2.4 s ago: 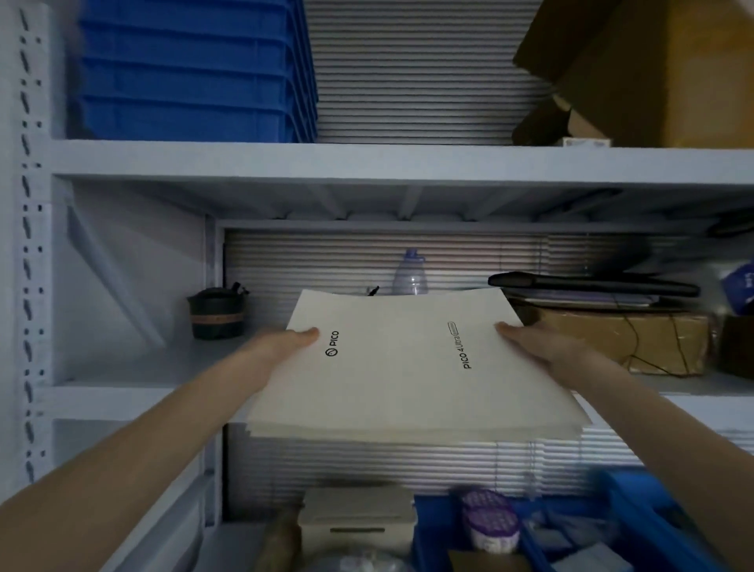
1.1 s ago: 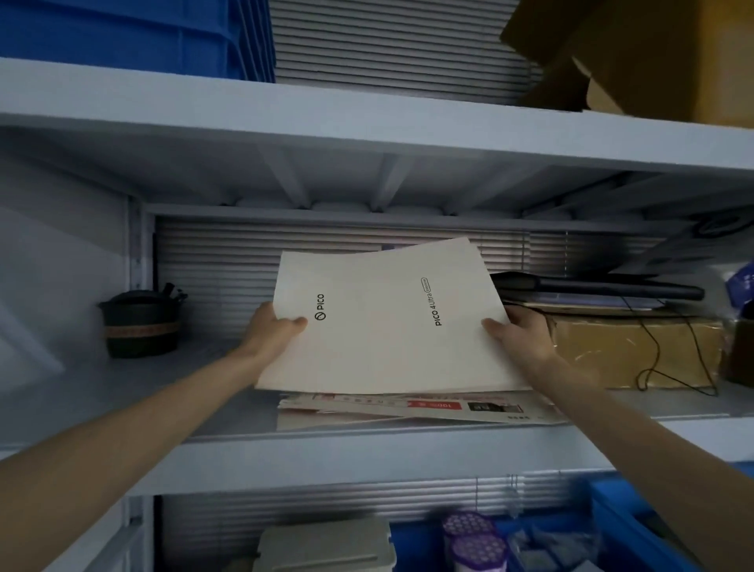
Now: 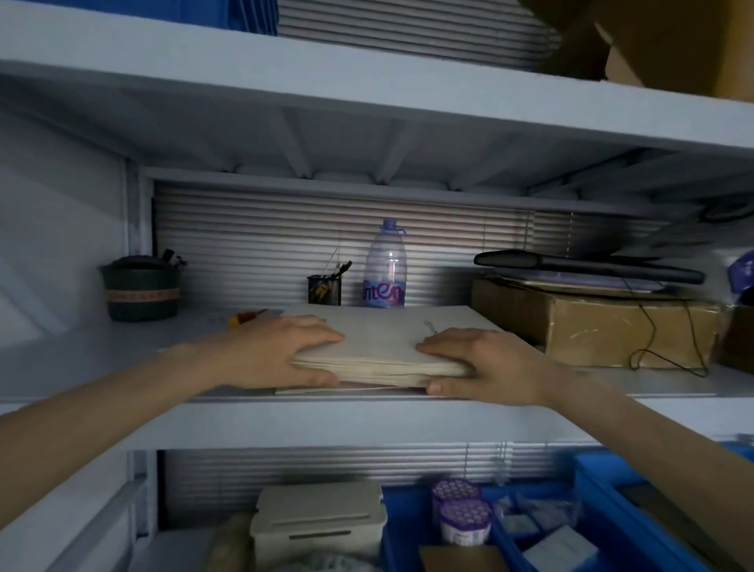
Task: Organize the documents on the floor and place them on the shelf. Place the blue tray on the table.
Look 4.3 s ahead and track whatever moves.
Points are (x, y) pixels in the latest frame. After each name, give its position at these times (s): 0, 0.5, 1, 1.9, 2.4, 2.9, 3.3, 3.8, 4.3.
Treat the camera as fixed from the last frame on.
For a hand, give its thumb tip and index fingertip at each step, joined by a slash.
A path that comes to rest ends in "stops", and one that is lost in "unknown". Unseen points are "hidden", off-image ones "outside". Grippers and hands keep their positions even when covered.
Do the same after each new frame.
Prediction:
stack of white paper documents: (383, 342) (385, 341) (387, 338) (418, 346) (418, 346) (418, 346) hidden hidden hidden
shallow blue tray with purple-lidded tubs: (445, 537) (445, 537) (445, 537) (445, 537) outside outside outside outside outside
left hand: (337, 379)/(346, 333) (346, 377)/(352, 339) (351, 371)/(354, 340) outside outside outside outside outside outside
right hand: (433, 387)/(416, 345) (454, 382)/(438, 338) (463, 371)/(444, 341) outside outside outside outside outside unknown

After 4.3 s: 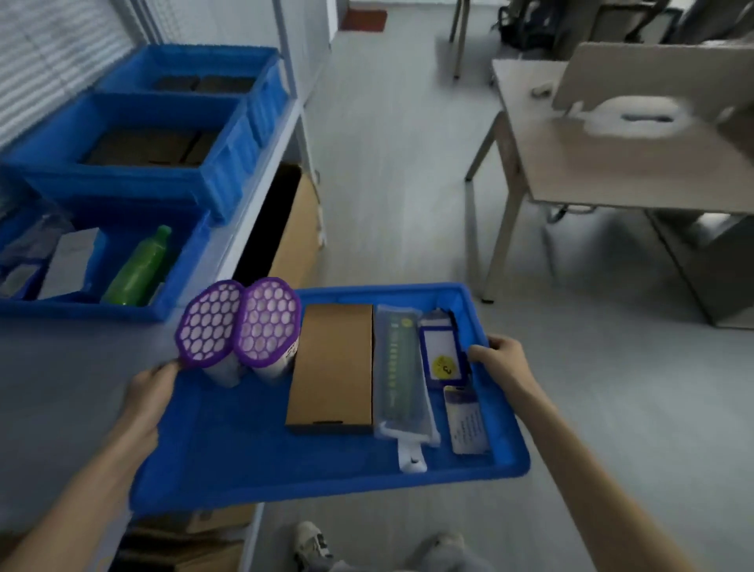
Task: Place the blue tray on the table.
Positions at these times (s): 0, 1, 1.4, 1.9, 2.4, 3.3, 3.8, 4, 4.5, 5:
shallow blue tray with purple-lidded tubs: (332, 395) outside outside outside outside outside outside outside outside hidden
left hand: (188, 360)/(190, 361) outside outside outside outside outside outside outside outside outside
right hand: (471, 357)/(467, 357) outside outside outside outside outside outside outside outside outside

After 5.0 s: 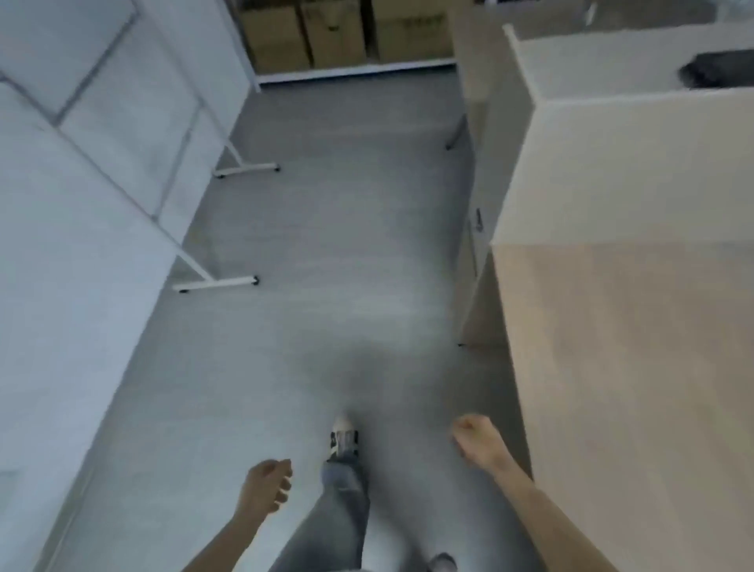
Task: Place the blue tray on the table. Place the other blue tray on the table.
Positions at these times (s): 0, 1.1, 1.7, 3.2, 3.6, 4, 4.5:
left hand: (290, 467)/(291, 486) (230, 169)/(232, 173) (272, 22)/(273, 22) outside outside outside outside
right hand: (456, 433)/(454, 440) (329, 124)/(327, 122) (349, 67)/(346, 63) outside outside outside outside

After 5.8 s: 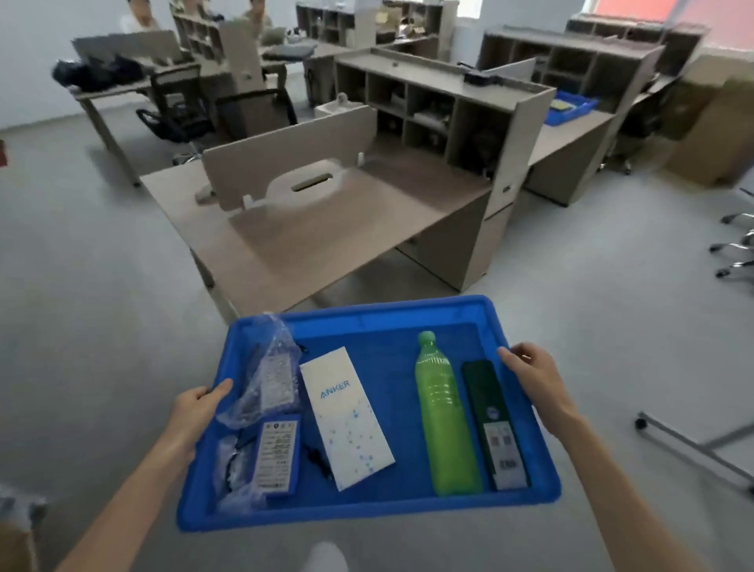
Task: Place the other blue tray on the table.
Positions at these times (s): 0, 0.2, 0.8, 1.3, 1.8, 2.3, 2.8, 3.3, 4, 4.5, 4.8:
shallow blue tray with green bottle and white box: (371, 413) (462, 338) (605, 186) (669, 142) (630, 109) (564, 108) (528, 117) (530, 116) (533, 123) hidden hidden
left hand: (235, 384)/(233, 405) (343, 296)/(343, 307) (527, 165)/(516, 178) (595, 129)/(583, 141) (568, 113)/(564, 117) (520, 115)/(522, 116) (496, 129)/(499, 130) (504, 129)/(508, 133) (645, 189)/(644, 186) (670, 237)/(671, 231) (628, 277)/(625, 275)
right hand: (499, 349)/(505, 369) (589, 314)/(588, 328) (706, 215)/(701, 222) (737, 159)/(735, 165) (674, 111)/(674, 115) (583, 99)/(584, 104) (538, 109)/(543, 111) (540, 111)/(538, 112) (568, 166)/(571, 165) (562, 208)/(567, 205) (534, 225)/(539, 224)

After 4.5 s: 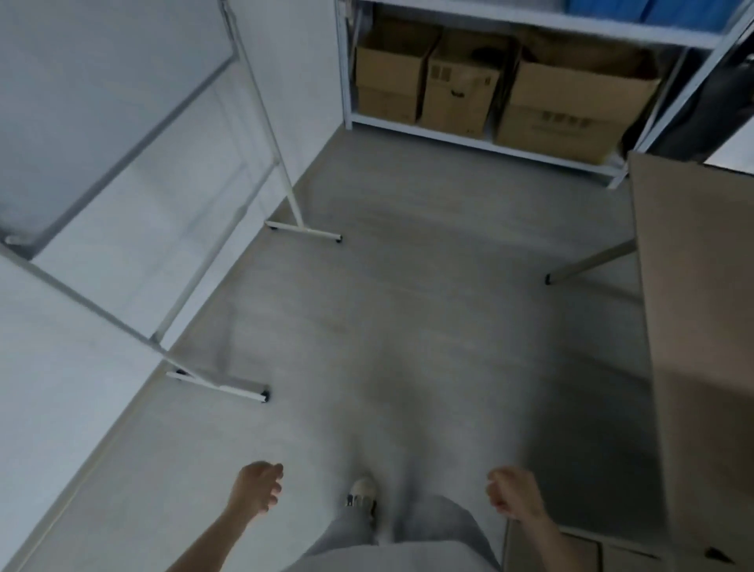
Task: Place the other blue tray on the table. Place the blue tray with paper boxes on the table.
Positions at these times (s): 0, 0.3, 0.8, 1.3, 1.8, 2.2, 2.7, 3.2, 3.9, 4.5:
deep blue tray with cardboard boxes: (607, 8) (607, 8) (607, 8) (607, 8) (607, 8) (607, 8) (601, 13) (589, 27) (572, 60) (574, 83)
left hand: (282, 475)/(280, 486) (383, 272)/(384, 278) (382, 194)/(382, 200) unknown
right hand: (494, 487)/(490, 491) (514, 412)/(509, 411) (503, 172)/(501, 171) unknown

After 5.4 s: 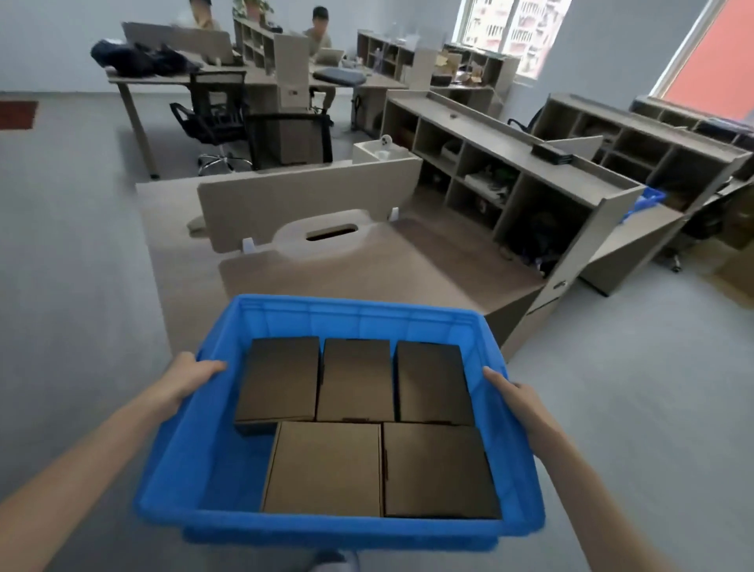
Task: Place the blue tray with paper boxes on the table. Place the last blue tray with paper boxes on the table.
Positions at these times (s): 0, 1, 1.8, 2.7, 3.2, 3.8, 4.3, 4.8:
deep blue tray with cardboard boxes: (348, 422) (459, 249) (458, 241) hidden hidden hidden hidden hidden
left hand: (231, 367)/(216, 372) (402, 239)/(393, 248) (400, 233)/(395, 240) outside outside outside unknown
right hand: (480, 366)/(488, 390) (496, 210)/(503, 219) (489, 204)/(495, 214) (350, 477)/(354, 476) (246, 526)/(255, 529) outside outside outside

